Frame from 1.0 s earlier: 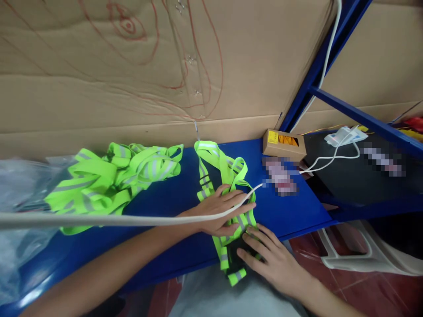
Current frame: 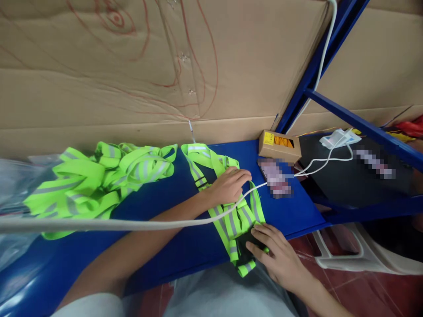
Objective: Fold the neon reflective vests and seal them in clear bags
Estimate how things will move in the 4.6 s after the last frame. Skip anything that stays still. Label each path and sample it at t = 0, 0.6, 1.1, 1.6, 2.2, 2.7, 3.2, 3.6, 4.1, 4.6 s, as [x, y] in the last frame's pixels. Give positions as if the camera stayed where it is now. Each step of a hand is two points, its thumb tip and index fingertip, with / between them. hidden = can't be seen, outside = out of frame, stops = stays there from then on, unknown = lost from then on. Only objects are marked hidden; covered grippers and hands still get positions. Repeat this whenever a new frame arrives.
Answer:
neon reflective strap vest: [231, 208] [228, 207] [232, 209] [227, 210] [230, 212] [234, 210] [228, 194] [228, 195] [228, 197] [226, 191]
left hand: [241, 184]/[250, 183] [242, 182]/[242, 184] [246, 191]/[254, 194] unknown
right hand: [267, 251]/[247, 245] [266, 253]/[247, 247] [268, 254]/[249, 247] [254, 264]/[247, 250] [258, 254]/[253, 257] [261, 257]/[252, 255] [242, 230]/[247, 229] [236, 260]/[230, 225] [235, 246]/[234, 230] [226, 233]/[222, 211]

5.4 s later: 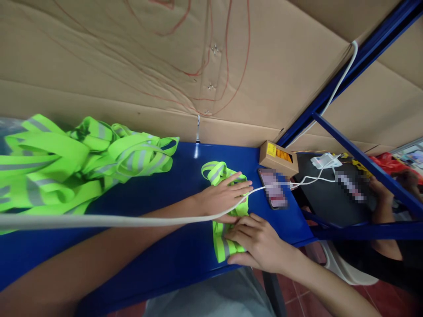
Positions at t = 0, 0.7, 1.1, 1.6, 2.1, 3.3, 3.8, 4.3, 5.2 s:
neon reflective strap vest: [227, 214] [224, 218] [226, 220] [230, 226] [226, 229] [223, 234] [207, 230] [211, 223] [208, 207]
left hand: [240, 220]/[245, 201] [240, 208]/[245, 200] [238, 206]/[245, 196] [234, 195]/[241, 192] [228, 187]/[228, 185] [203, 205]/[201, 207] [196, 202]/[198, 204] [205, 204]/[204, 205] [205, 191]/[202, 173]
right hand: [227, 269]/[227, 240] [222, 243]/[231, 238] [223, 273]/[221, 227] [229, 290]/[226, 245] [227, 294]/[224, 246] [230, 294]/[230, 253] [195, 240]/[206, 225] [214, 249]/[209, 223] [194, 203]/[195, 187]

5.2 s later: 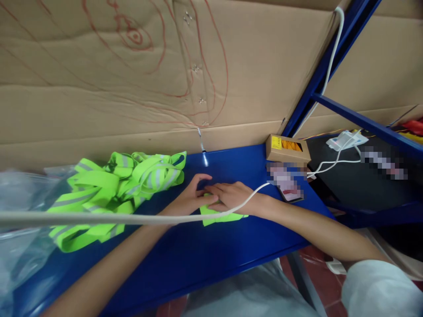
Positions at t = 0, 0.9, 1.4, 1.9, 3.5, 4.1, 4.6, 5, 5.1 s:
neon reflective strap vest: [221, 210] [220, 211] [221, 204] [223, 212] [249, 184] [238, 188] [239, 189] [248, 173] [249, 174]
clear zip bag: hidden hidden hidden hidden [170, 216] [197, 189] [199, 183] [216, 186] [216, 188]
left hand: [216, 196]/[211, 179] [228, 215]/[225, 209] [223, 209]/[221, 199] [223, 219]/[210, 184] [164, 229]/[175, 217] [194, 200]/[197, 188] [196, 197]/[198, 186] [210, 191]/[219, 188] [211, 190]/[220, 188]
right hand: [208, 208]/[208, 193] [201, 199]/[216, 197] [229, 199]/[225, 180] [227, 225]/[215, 205] [250, 176]/[240, 174] [235, 187]/[234, 177] [236, 185]/[234, 176] [251, 166]/[240, 165] [251, 167]/[239, 166]

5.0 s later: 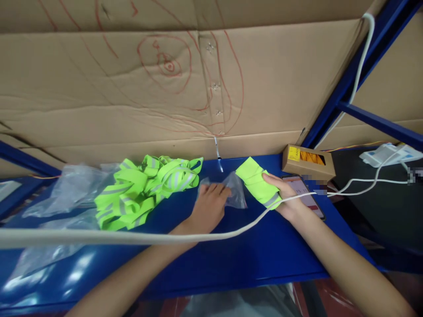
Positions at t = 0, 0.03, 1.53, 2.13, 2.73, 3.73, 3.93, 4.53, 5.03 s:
neon reflective strap vest: [258, 183] [259, 183] [251, 189] [247, 201] [245, 198] [249, 190] [247, 195] [245, 193] [236, 194]
clear zip bag: [226, 192] [226, 194] [216, 186] [207, 183] [215, 162] [228, 148] [221, 155] [225, 170] [221, 174]
left hand: [220, 197]/[229, 194] [221, 196]/[230, 195] [234, 196]/[233, 199] [229, 191]/[230, 192] [231, 197]/[234, 193] [221, 183]/[217, 168] [224, 181]/[234, 175] [239, 192]/[244, 184] [240, 194]/[245, 183]
right hand: [261, 176]/[251, 174] [261, 177]/[250, 174] [250, 186]/[249, 179] [241, 200]/[242, 191] [241, 200]/[242, 185] [248, 190]/[250, 179] [244, 195]/[246, 183] [246, 188]/[248, 187] [249, 186]/[243, 187]

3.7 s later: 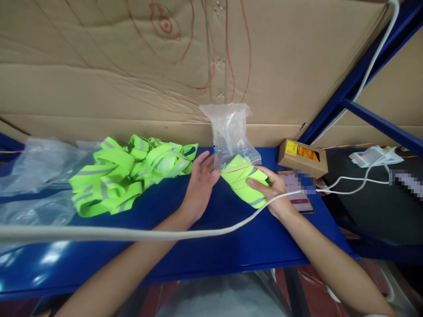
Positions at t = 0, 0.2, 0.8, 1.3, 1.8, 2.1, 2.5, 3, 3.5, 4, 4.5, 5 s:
neon reflective strap vest: [246, 181] [244, 186] [242, 184] [233, 184] [229, 179] [224, 175] [223, 174] [206, 176] [213, 170] [224, 170] [220, 171] [233, 189]
clear zip bag: [229, 135] [220, 142] [223, 158] [219, 162] [216, 164] [209, 161] [215, 165] [207, 174] [216, 170] [224, 172] [222, 172] [233, 188]
left hand: [219, 172]/[215, 156] [222, 170]/[232, 165] [236, 182]/[240, 175] [238, 184]/[242, 174] [235, 182]/[239, 171] [229, 177]/[233, 167] [241, 188]/[242, 175] [238, 189]/[239, 175] [236, 183]/[238, 178] [234, 179]/[240, 190] unknown
right hand: [246, 181]/[248, 170] [241, 185]/[243, 174] [244, 179]/[245, 178] [247, 176]/[239, 178] [243, 178]/[240, 171] [240, 186]/[245, 168] [241, 185]/[252, 176] [237, 192]/[242, 165] [246, 180]/[251, 162] [244, 176]/[247, 185] [239, 187]/[238, 172] [249, 189]/[246, 185]

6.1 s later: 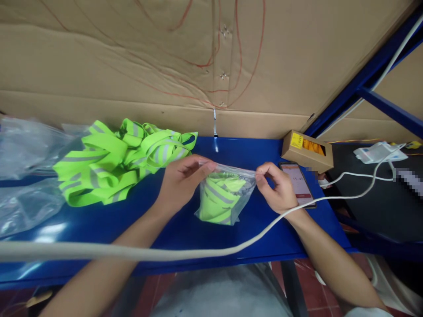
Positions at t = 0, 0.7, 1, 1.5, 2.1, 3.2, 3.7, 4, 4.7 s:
neon reflective strap vest: [221, 198] [227, 206] [229, 210] [232, 214] [229, 212] [231, 218] [229, 223] stops
clear zip bag: [224, 194] [228, 202] [231, 206] [234, 210] [230, 208] [231, 213] [230, 220] stops
left hand: [214, 164]/[214, 169] [221, 172]/[220, 176] [225, 177]/[224, 179] [234, 188]/[232, 183] [231, 179]/[229, 179] [229, 179]/[233, 180] [233, 186]/[231, 187] [237, 191]/[239, 190] [237, 187]/[234, 188]
right hand: [256, 175]/[256, 180] [251, 182]/[252, 185] [249, 185]/[252, 189] [248, 187]/[250, 190] [247, 182]/[247, 183] [242, 186]/[242, 187] [240, 188]/[242, 192] [238, 190]/[239, 192] [239, 187]/[239, 190]

